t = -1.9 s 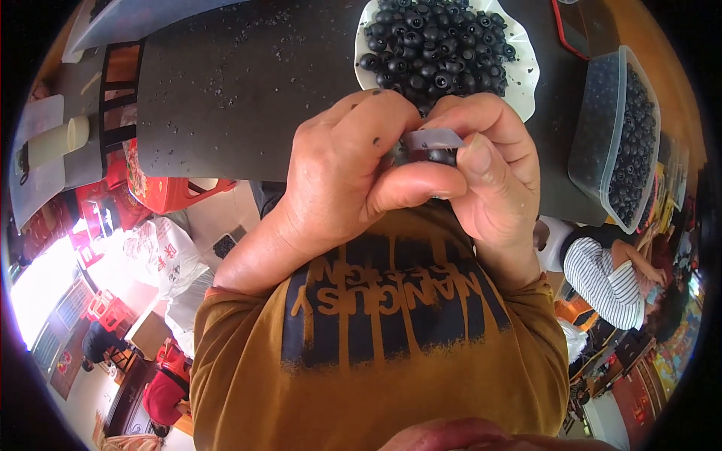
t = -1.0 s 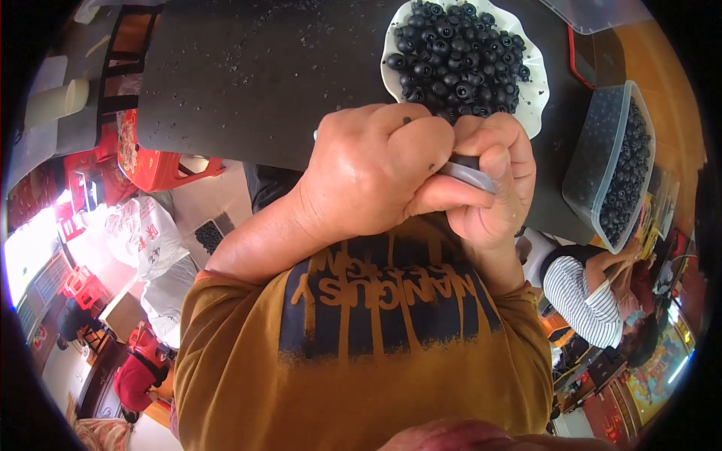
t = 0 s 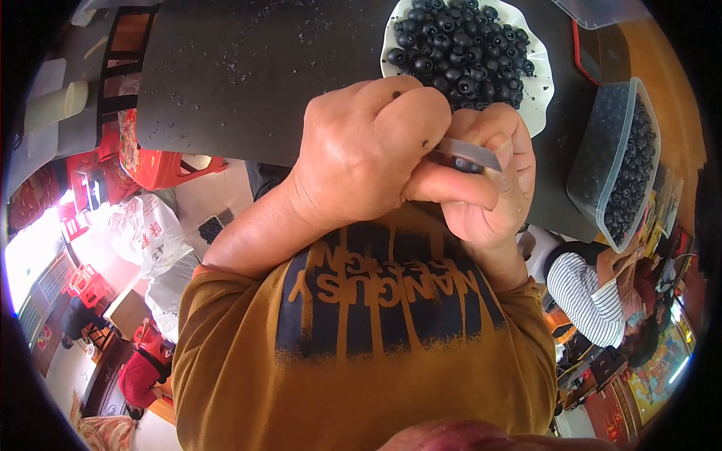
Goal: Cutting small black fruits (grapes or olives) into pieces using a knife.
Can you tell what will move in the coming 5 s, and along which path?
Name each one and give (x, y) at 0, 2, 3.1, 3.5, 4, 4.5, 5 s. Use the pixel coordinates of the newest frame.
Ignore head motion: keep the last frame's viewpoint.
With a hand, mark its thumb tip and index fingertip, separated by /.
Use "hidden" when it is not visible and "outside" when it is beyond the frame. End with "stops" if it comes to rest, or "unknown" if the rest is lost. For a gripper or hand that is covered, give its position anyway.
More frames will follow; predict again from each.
small knife with gray-green handle: (444, 147) (451, 158) (396, 142) (397, 143) (401, 138) (429, 141) (429, 142)
small round black piece: hidden hidden hidden (513, 111) (526, 117) (487, 154) (463, 158)
left hand: (473, 194)/(421, 133) (484, 203)/(421, 139) (440, 167)/(381, 141) (426, 159)/(382, 145) (440, 161)/(392, 139) (483, 209)/(422, 150) (473, 211)/(422, 138)
right hand: (505, 156)/(473, 149) (503, 153)/(472, 154) (634, 179)/(639, 174) (512, 123)/(523, 105) (525, 130)/(531, 111) (513, 167)/(480, 133) (499, 159)/(468, 137)

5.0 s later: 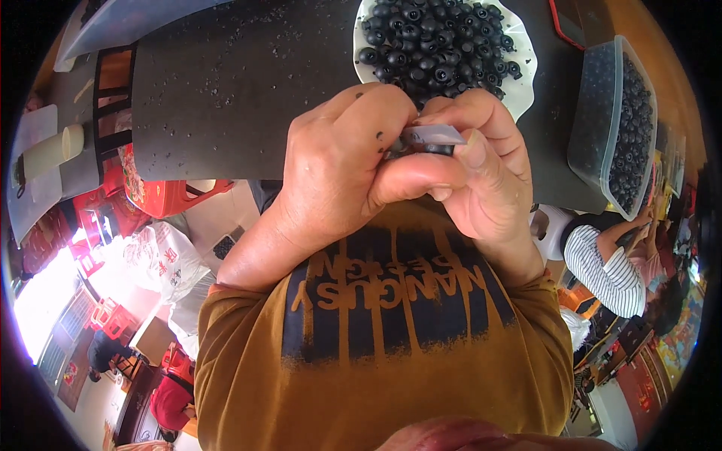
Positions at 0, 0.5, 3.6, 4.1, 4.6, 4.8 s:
small knife with gray-green handle: (406, 136) (421, 150) hidden (204, 270) (406, 127) (401, 124)
small round black piece: hidden hidden (490, 90) (510, 130) (486, 152) (473, 138)
left hand: (460, 199)/(401, 133) (463, 193)/(397, 143) (68, 336)/(71, 345) (62, 197)/(82, 205) (474, 136)/(459, 115) (457, 131)/(445, 124)
right hand: (477, 143)/(441, 125) (478, 150)/(441, 145) (493, 97)/(501, 90) (547, 139)/(508, 94) (498, 156)/(490, 121) (485, 137)/(481, 104)

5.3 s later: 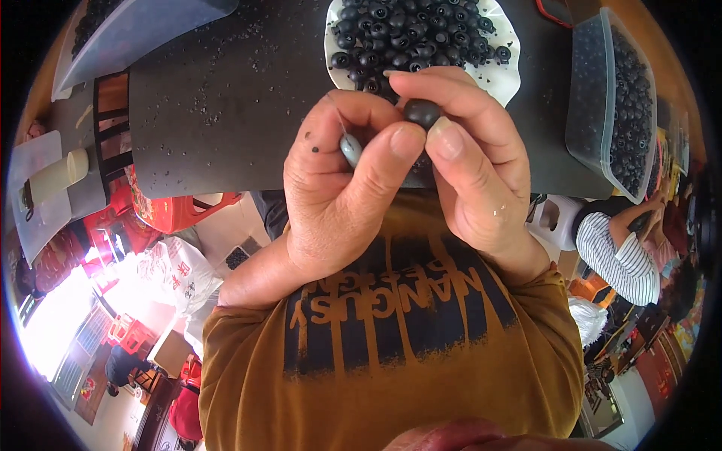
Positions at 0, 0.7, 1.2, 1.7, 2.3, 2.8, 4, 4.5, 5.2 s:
small knife with gray-green handle: (349, 143) (390, 147) (394, 150) (400, 161) (412, 166) (380, 159) (438, 163) (372, 175) (391, 184)
small round black piece: (422, 114) (439, 147) (429, 157) (426, 172) (426, 159) (496, 161) (485, 163) hidden hidden
left hand: (402, 140)/(391, 127) (460, 202)/(402, 145) (458, 206)/(397, 145) (459, 210)/(384, 152) (458, 207)/(383, 146) (444, 216)/(362, 155) (487, 196)/(415, 158) (432, 203)/(357, 169) (425, 208)/(380, 195)
right hand: (451, 138)/(401, 87) (481, 138)/(431, 110) (468, 140)/(424, 134) (468, 142)/(418, 148) (462, 139)/(425, 149) (539, 141)/(495, 152) (515, 146)/(485, 154) (679, 142)/(678, 134) (504, 62)/(506, 48)

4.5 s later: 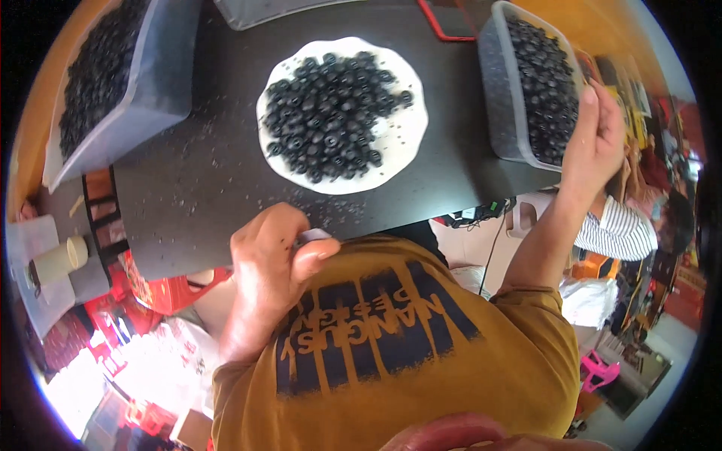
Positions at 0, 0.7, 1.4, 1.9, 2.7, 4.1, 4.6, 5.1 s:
small knife with gray-green handle: (305, 237) (327, 239) (317, 231) (304, 217) (309, 227) (316, 225) (315, 228) (324, 245)
small round black piece: (405, 98) (403, 101) (418, 111) (344, 207) (332, 228) (341, 224) (339, 230) (348, 229)
left hand: (344, 247)/(298, 234) (349, 250)/(326, 249) (344, 243)/(326, 240) (341, 236)/(323, 221) (355, 254)/(307, 219) (365, 252)/(311, 221) (365, 252)/(308, 223) (376, 266)/(320, 235)
right hand: (591, 93)/(590, 85) (403, 107)/(402, 94) (422, 118)/(417, 102) (357, 200)/(334, 188) (338, 215)/(320, 214) (352, 198)/(337, 211) (350, 208)/(339, 213) (372, 218)/(357, 217)

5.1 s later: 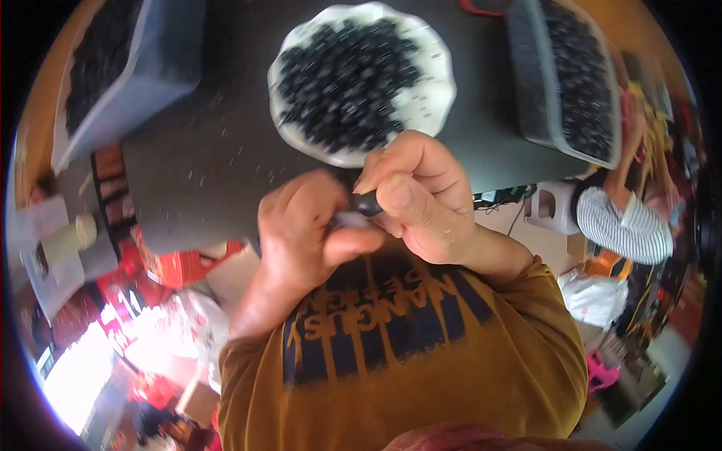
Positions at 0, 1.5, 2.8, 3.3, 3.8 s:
small knife with gray-green handle: (338, 220) (327, 226) (300, 197) (315, 194) (292, 202)
small round black piece: hidden (315, 63) (319, 199) (319, 202) (316, 206)
left hand: (397, 246)/(335, 209) (353, 242)/(328, 233) (352, 233)/(302, 187) (362, 227)/(311, 187) (347, 231)/(286, 196)
right hand: (397, 191)/(379, 189) (325, 65)/(321, 54) (331, 187)/(313, 180) (340, 178)/(328, 184) (332, 181)/(322, 192)

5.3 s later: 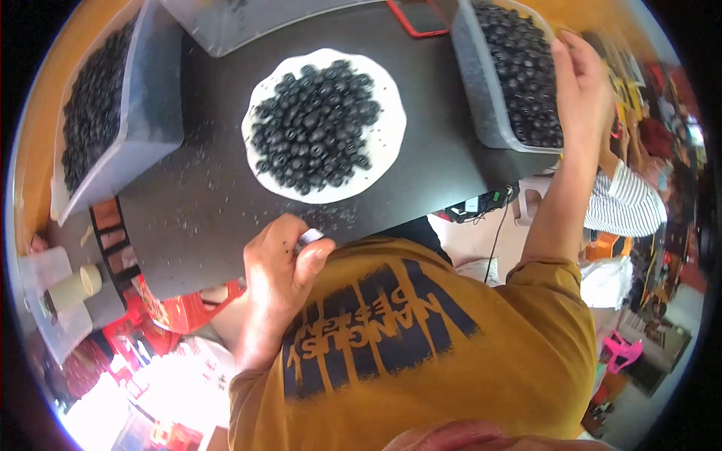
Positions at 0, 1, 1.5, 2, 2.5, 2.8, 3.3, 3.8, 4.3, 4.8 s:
small knife with gray-green handle: (302, 240) (305, 246) (257, 233) (255, 239) (266, 240) (270, 242) (283, 237) (288, 244) (273, 242) (288, 231)
small round black piece: hidden (314, 94) (280, 198) (269, 228) (280, 235) (286, 239) (288, 242) (285, 234) (295, 229) (298, 232)
left hand: (336, 242)/(302, 242) (325, 249)/(304, 252) (289, 238)/(273, 224) (287, 245)/(271, 231) (303, 260)/(279, 231) (312, 265)/(279, 237) (325, 263)/(281, 238) (313, 251)/(273, 238) (322, 267)/(274, 244) (334, 251)/(281, 228)
right hand: (556, 45)/(561, 42) (322, 95)/(315, 83) (295, 191)/(266, 177) (287, 221)/(257, 205) (298, 236)/(267, 222) (298, 234)/(274, 218) (293, 221)/(280, 227) (295, 220)/(285, 227) (301, 202)/(290, 220) (302, 205)/(292, 219)

